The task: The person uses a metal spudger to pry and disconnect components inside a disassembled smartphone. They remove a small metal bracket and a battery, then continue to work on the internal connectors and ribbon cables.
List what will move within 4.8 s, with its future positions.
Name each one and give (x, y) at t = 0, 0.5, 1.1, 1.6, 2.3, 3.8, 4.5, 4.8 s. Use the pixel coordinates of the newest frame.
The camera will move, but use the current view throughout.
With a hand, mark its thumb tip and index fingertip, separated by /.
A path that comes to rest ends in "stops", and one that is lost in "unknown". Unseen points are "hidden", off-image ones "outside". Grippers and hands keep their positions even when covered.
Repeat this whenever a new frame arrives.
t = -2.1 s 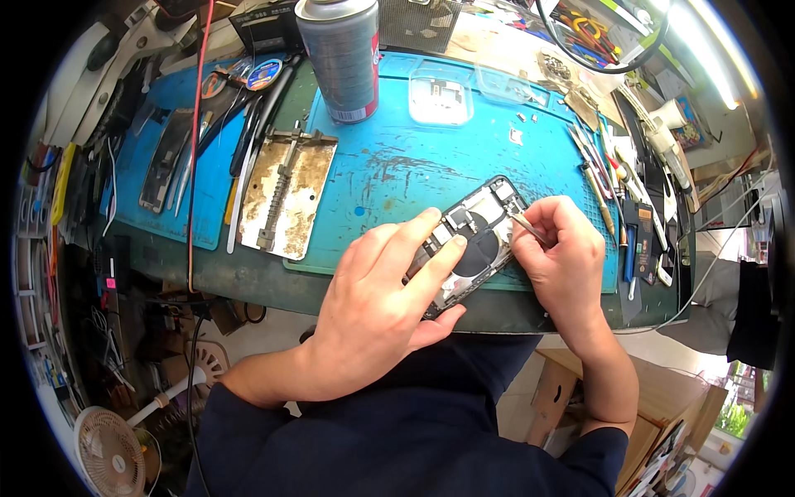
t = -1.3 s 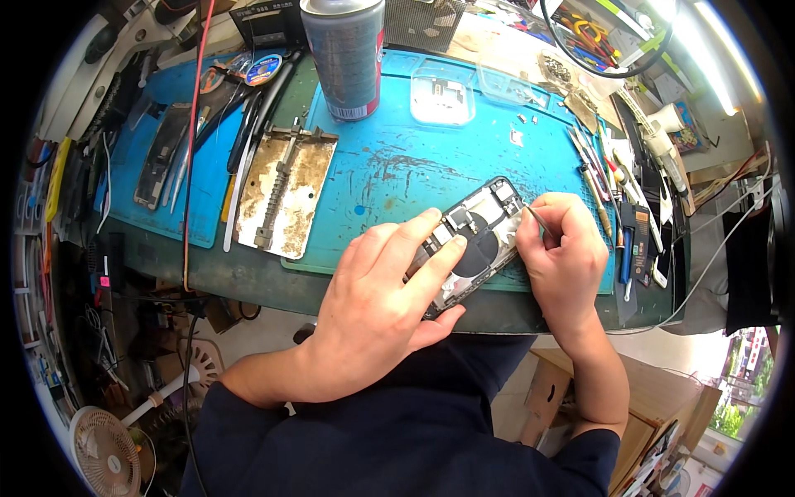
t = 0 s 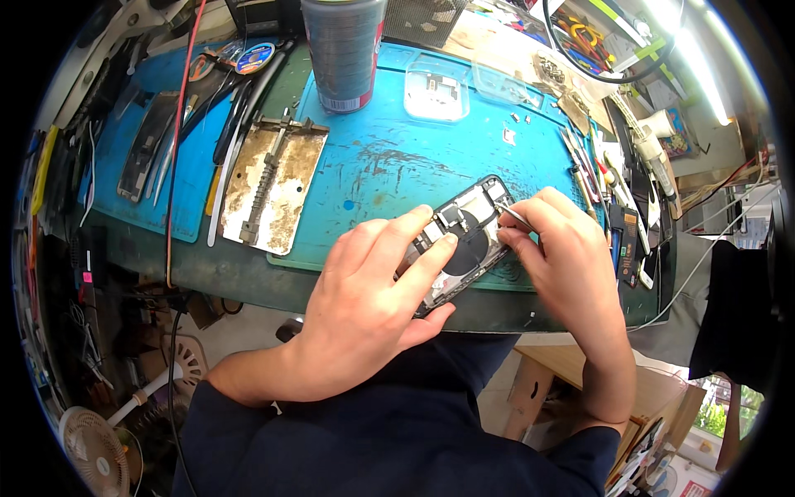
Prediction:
opened smartphone chassis: (455, 244) (454, 243) (455, 245) (457, 245) (459, 244) hidden (452, 236) (445, 227)
metal tweezers: (519, 219) (513, 219) (529, 225) (548, 200) hidden (535, 204) (548, 232) (561, 308)
right hand: (508, 232)/(516, 223) (505, 235)/(516, 226) (505, 228)/(521, 222) (522, 211)/(534, 210) (546, 216)/(550, 213) (514, 223)/(525, 220) (552, 239)/(541, 219) (521, 300)/(527, 281)

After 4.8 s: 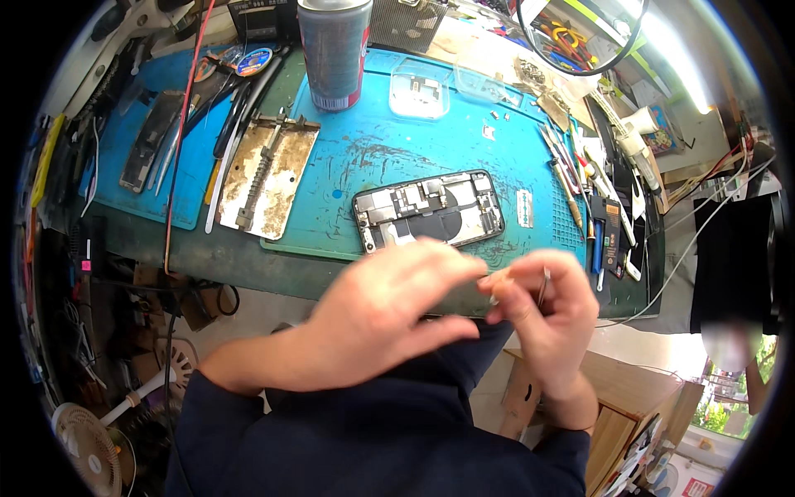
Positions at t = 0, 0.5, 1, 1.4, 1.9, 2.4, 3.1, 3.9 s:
opened smartphone chassis: (429, 214) (429, 214) (429, 214) (440, 225) (442, 220) (442, 220) (442, 220) (457, 217)
metal tweezers: (543, 288) (514, 340) (536, 343) (508, 253) (466, 293) (481, 306) (504, 236) (499, 234)
left hand: (451, 324)/(475, 255) (464, 336)/(473, 314) (448, 337)/(437, 287) (410, 286)/(402, 195) (415, 281)/(432, 269) (321, 270)/(326, 272) (376, 278)/(368, 195) (425, 269)/(454, 176)
right hand: (502, 282)/(508, 263) (473, 329)/(480, 326) (531, 348)/(528, 320) (512, 272)/(507, 235) (467, 304)/(468, 280) (492, 313)/(499, 294) (514, 253)/(514, 231) (512, 263)/(511, 238)

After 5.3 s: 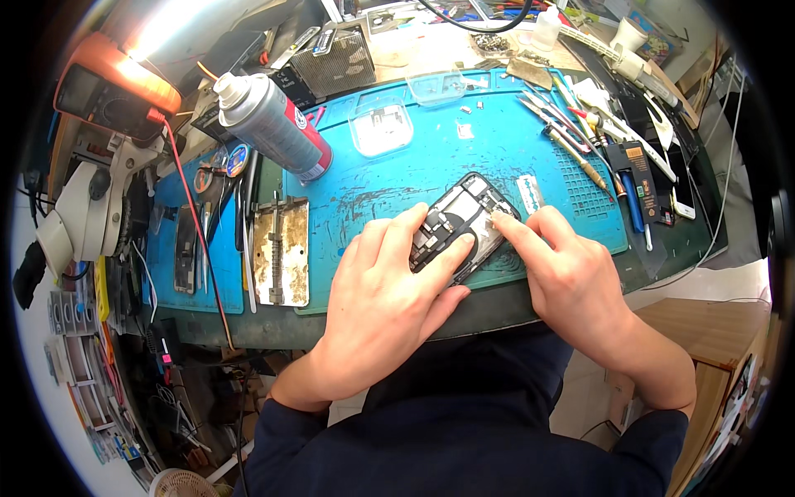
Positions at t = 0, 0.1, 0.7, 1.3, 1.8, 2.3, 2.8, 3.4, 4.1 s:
opened smartphone chassis: (458, 232) (459, 232) (459, 231) (460, 231) (461, 231) (460, 232) (459, 233) (454, 235) (431, 232)
metal tweezers: (503, 224) (503, 224) (506, 231) (507, 233) (516, 238) (509, 231) (504, 229) (537, 201) (499, 361)
right hand: (535, 254)/(498, 218) (535, 252)/(501, 216) (526, 262)/(517, 230) (536, 260)/(525, 239) (531, 260)/(521, 235) (536, 256)/(521, 229) (535, 254)/(510, 225) (537, 221)/(527, 205) (518, 364)/(503, 347)

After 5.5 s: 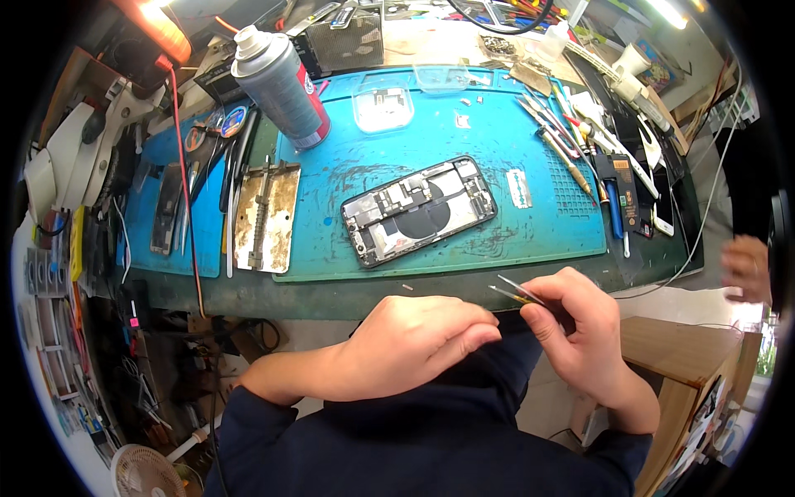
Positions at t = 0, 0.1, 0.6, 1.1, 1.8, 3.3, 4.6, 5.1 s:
metal tweezers: (532, 299) (532, 298) (520, 347) (500, 229) (489, 230) (485, 228) (509, 220) (495, 215)
left hand: (470, 340)/(493, 321) (477, 347)/(503, 332) (470, 344)/(479, 348) (452, 389)/(487, 368) (420, 257)/(416, 166) (421, 251)/(444, 222) (455, 211)/(500, 175) (444, 212)/(457, 199)
right hand: (524, 307)/(527, 290) (527, 305)/(530, 289) (534, 340)/(529, 329) (512, 248)/(510, 221) (511, 255)/(501, 226) (497, 238)/(502, 231) (498, 227)/(505, 214) (503, 225)/(501, 209)

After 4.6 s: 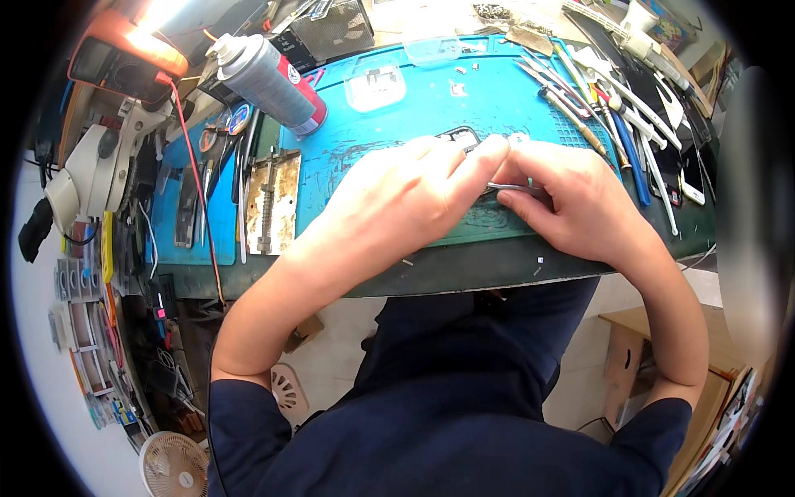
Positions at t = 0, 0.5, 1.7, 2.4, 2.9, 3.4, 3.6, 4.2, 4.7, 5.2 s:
metal tweezers: (518, 189) (500, 183) (508, 192) (504, 189) (510, 188) (504, 183) (501, 181) (498, 177) (555, 158) (558, 154)
left hand: (458, 182)/(499, 139) (445, 184)/(456, 168) (432, 273)/(467, 246) (461, 189)/(476, 157) (468, 183)/(490, 148) (460, 170)/(491, 132) (460, 168)/(491, 130) (460, 171)/(484, 133) (457, 163)/(475, 137) (465, 205)/(488, 175)
right hand: (507, 197)/(513, 182) (510, 194)/(505, 175) (539, 216)/(520, 181) (533, 216)/(528, 200) (535, 199)/(528, 191) (520, 186)/(523, 182) (518, 184)/(520, 180) (521, 186)/(520, 181) (560, 165)/(555, 148) (558, 167)/(557, 142)

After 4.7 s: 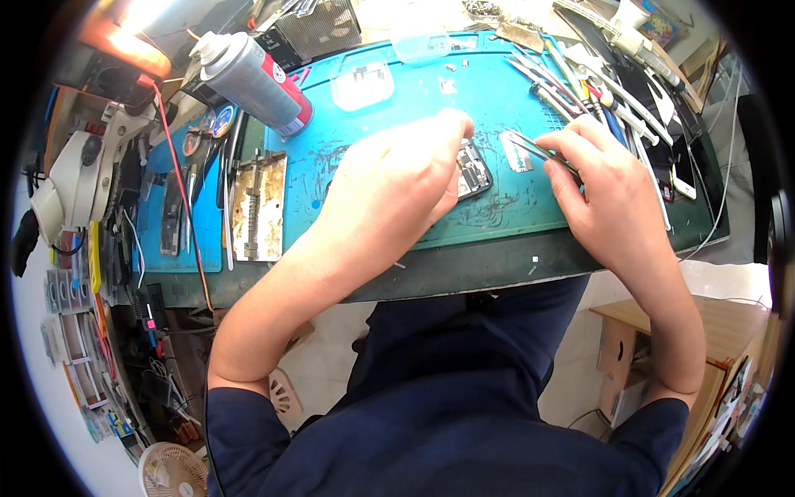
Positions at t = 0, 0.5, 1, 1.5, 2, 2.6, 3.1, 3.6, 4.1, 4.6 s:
metal tweezers: (547, 155) (549, 151) (539, 144) (539, 144) (539, 144) (539, 144) (579, 168) (577, 179) (543, 182) (543, 182)
left hand: (447, 162)/(466, 134) (457, 204)/(481, 173) (473, 291)/(482, 262) (409, 261)/(392, 170) (401, 259)/(386, 168) (457, 265)/(464, 195) (415, 239)/(419, 180) (323, 219)/(317, 189) (305, 222)/(294, 185) (286, 218)/(273, 181)
right hand: (552, 162)/(546, 145) (549, 163)/(548, 139) (502, 219)/(480, 183) (516, 231)/(488, 192) (522, 236)/(486, 197) (536, 228)/(512, 193) (588, 181)/(575, 144) (568, 193)/(570, 160) (547, 202)/(557, 161) unknown

